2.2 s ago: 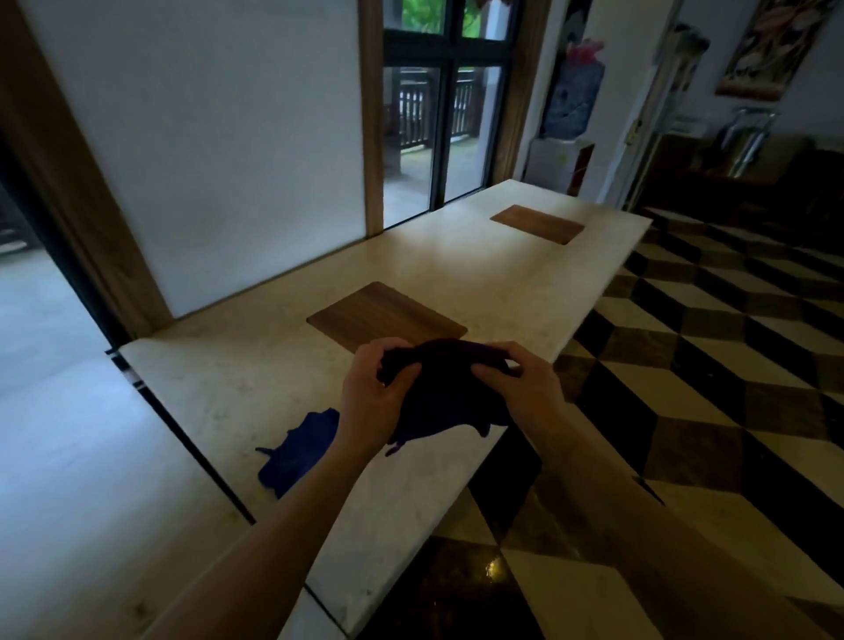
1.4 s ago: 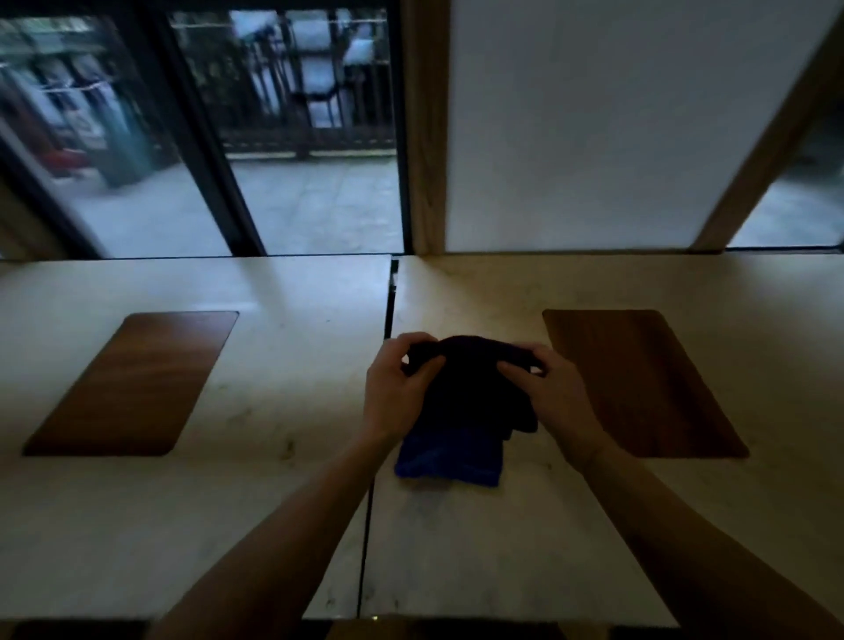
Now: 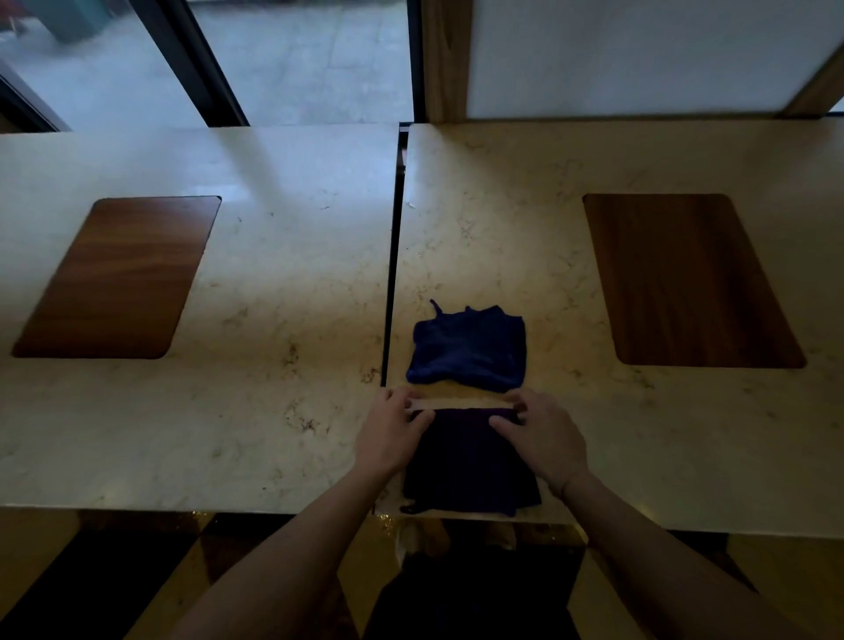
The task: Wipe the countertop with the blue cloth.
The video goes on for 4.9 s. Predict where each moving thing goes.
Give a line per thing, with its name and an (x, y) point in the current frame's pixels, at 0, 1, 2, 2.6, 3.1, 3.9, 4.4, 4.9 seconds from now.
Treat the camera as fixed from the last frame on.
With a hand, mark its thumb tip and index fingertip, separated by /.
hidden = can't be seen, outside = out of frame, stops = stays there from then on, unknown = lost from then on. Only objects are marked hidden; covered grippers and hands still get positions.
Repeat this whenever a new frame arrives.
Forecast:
blue cloth: (470, 348) (462, 326) (395, 351) (211, 520) (131, 480) (237, 483) (299, 479) (303, 469)
left hand: (431, 407)/(423, 391) (394, 281)/(402, 276) (291, 283)/(307, 267) (46, 454)/(69, 427) (4, 419)/(30, 400) (158, 426)/(180, 418) (247, 423)/(260, 414) (176, 359)/(174, 343)
right hand: (493, 412)/(502, 393) (528, 282)/(525, 274) (472, 339)/(467, 309) (304, 473)/(293, 443) (208, 440)/(202, 408) (299, 443)/(297, 420) (348, 433)/(356, 413) (264, 465)/(296, 419)

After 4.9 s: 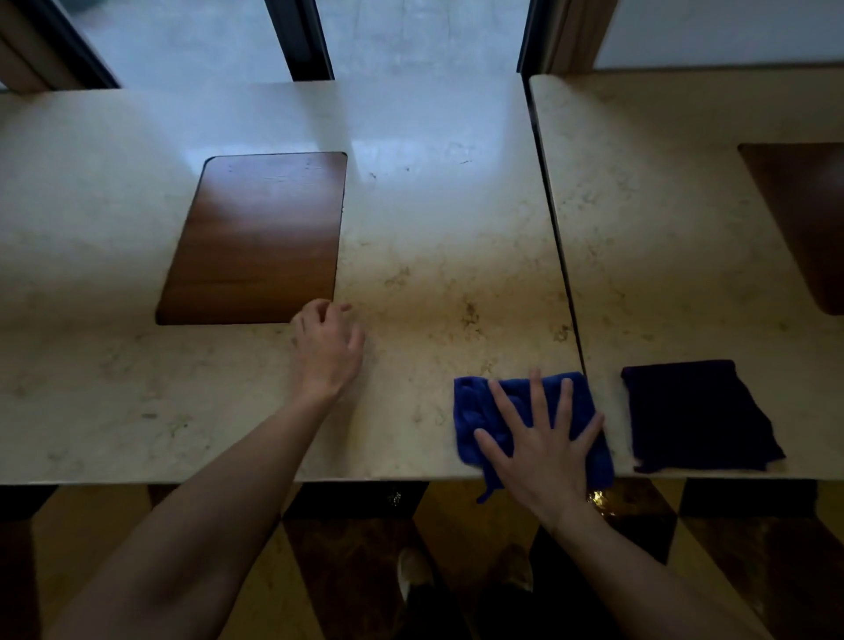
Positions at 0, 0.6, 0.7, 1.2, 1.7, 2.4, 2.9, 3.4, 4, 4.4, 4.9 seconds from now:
blue cloth: (527, 430) (508, 318) (508, 279) (499, 143) (483, 96) (472, 297) (449, 424) (436, 214) (430, 91) (407, 135) (391, 395)
left hand: (354, 320)/(343, 304) (319, 251)/(305, 231) (321, 250)/(307, 230) (321, 254)/(307, 241) (324, 250)/(307, 234) (320, 248)/(307, 224) (304, 261)/(305, 223) (311, 280)/(310, 243) (310, 276)/(308, 234) (307, 271)/(306, 230) (289, 284)/(287, 251)
right hand: (480, 427)/(500, 379) (464, 299)/(498, 268) (463, 270)/(494, 240) (462, 128)/(484, 106) (444, 90)/(461, 74) (427, 306)/(444, 268) (392, 410)/(428, 375) (394, 196)/(418, 170) (391, 84)/(411, 73) (369, 140)/(381, 117) (347, 391)/(370, 348)

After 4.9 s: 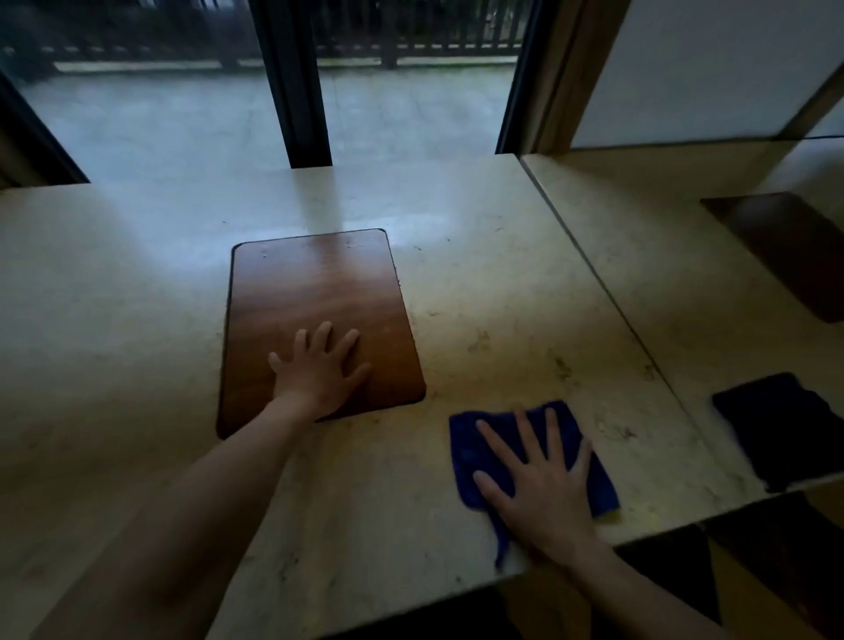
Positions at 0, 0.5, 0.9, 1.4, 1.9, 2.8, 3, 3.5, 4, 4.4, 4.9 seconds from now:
blue cloth: (530, 466) (475, 540) (439, 404) (392, 237) (354, 179) (356, 586) (313, 596) (287, 375) (300, 203) (272, 192) (229, 363)
left hand: (369, 365)/(355, 331) (271, 372)/(257, 348) (257, 358)/(243, 340) (258, 364)/(241, 336) (260, 376)/(247, 332) (153, 422)/(154, 376) (113, 394)/(102, 354) (111, 366)/(102, 338) (116, 377)/(104, 340) (117, 377)/(107, 343) (107, 369)/(98, 336)
right hand: (477, 472)/(486, 419) (406, 539)/(429, 483) (379, 399)/(403, 366) (354, 224)/(367, 203) (314, 178)/(326, 156) (290, 586)/(320, 529) (247, 603)/(285, 541) (241, 348)/(265, 317) (263, 192)/(280, 178) (238, 194)/(240, 177) (183, 383)/(190, 348)

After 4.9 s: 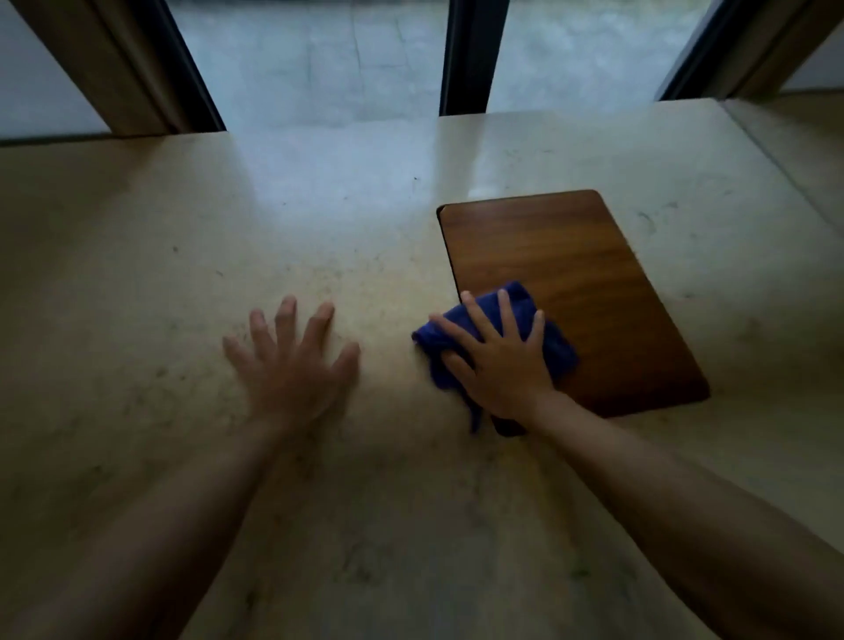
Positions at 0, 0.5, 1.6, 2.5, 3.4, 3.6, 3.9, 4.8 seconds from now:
blue cloth: (494, 346) outside (383, 153) (414, 521) (334, 329) (330, 223) (317, 146) (277, 495)
left hand: (351, 347)/(324, 309) (317, 393)/(303, 336) (241, 343)/(219, 324) (200, 351)/(211, 315) (162, 349)/(162, 306) (165, 354)/(165, 311) (169, 365)/(165, 312) (149, 353)/(152, 312)
right hand: (448, 366)/(439, 326) outside/(459, 597) (340, 141)/(348, 119) (352, 523)/(362, 462) (283, 310)/(298, 275) (282, 202)/(294, 175) (273, 133)/(286, 119) (215, 515)/(235, 455)

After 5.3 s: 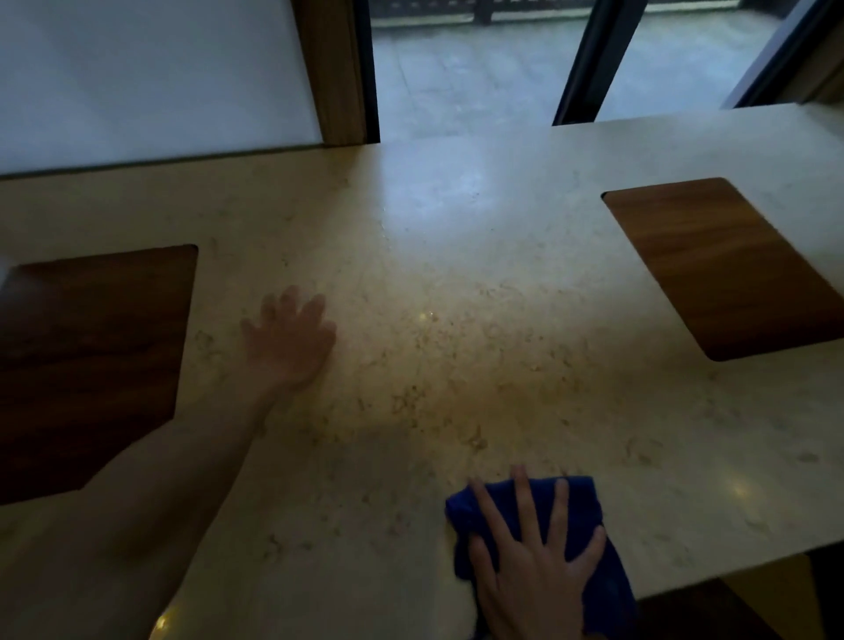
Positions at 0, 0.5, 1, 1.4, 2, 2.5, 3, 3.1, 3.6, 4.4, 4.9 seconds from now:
blue cloth: (538, 554) (467, 277) (430, 153) (419, 188) (490, 567) (413, 502) (412, 228) (410, 205) (374, 180) (388, 606) (304, 535)
left hand: (329, 324)/(318, 300) (314, 321)/(295, 294) (313, 338)/(295, 297) (314, 329)/(298, 294) (280, 362)/(274, 327) (224, 355)/(214, 320) (232, 365)/(218, 339) (230, 363)/(217, 339) (231, 361)/(218, 325) (224, 359)/(213, 327) (220, 354)/(210, 319)
right hand: (468, 530)/(473, 490) (422, 255)/(426, 229) (394, 143)/(400, 135) (382, 189)/(383, 168) (430, 559)/(442, 502) (353, 471)/(371, 435) (376, 212)/(387, 191) (375, 185)/(388, 168) (335, 176)/(345, 161) (336, 595)/(358, 533) (248, 497)/(276, 451)

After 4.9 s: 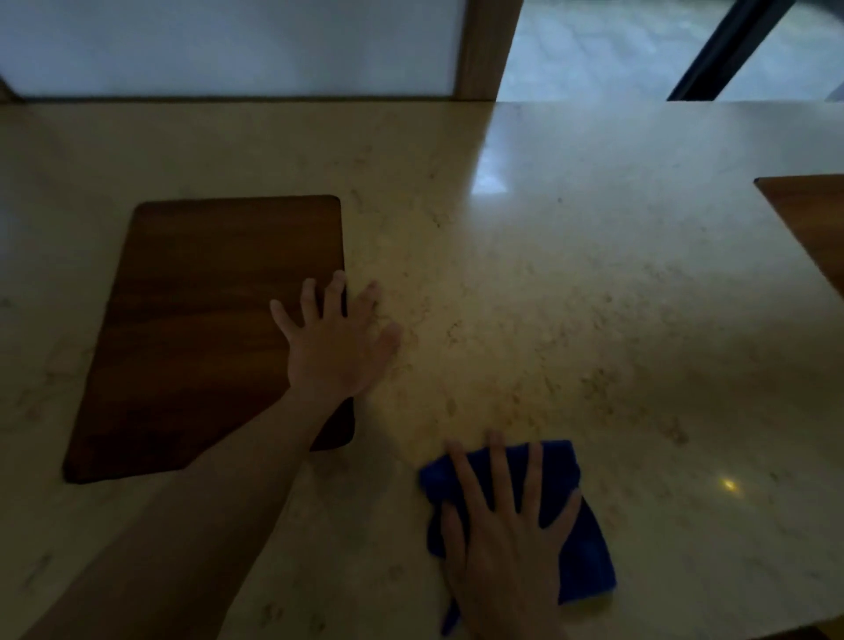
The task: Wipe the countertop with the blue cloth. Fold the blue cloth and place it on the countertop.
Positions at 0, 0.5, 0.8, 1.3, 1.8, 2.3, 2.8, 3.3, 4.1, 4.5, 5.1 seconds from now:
blue cloth: (514, 524) (477, 170) (456, 137) (456, 390) outside outside outside hidden outside outside outside
left hand: (396, 321)/(373, 281) (395, 325)/(373, 292) (398, 324)/(376, 281) (384, 397)/(364, 342) outside/(436, 624) outside outside unknown
right hand: (444, 479)/(456, 431) (439, 153)/(446, 136) (417, 141)/(415, 121) (396, 430)/(374, 388) outside/(472, 588) outside/(688, 636) outside unknown

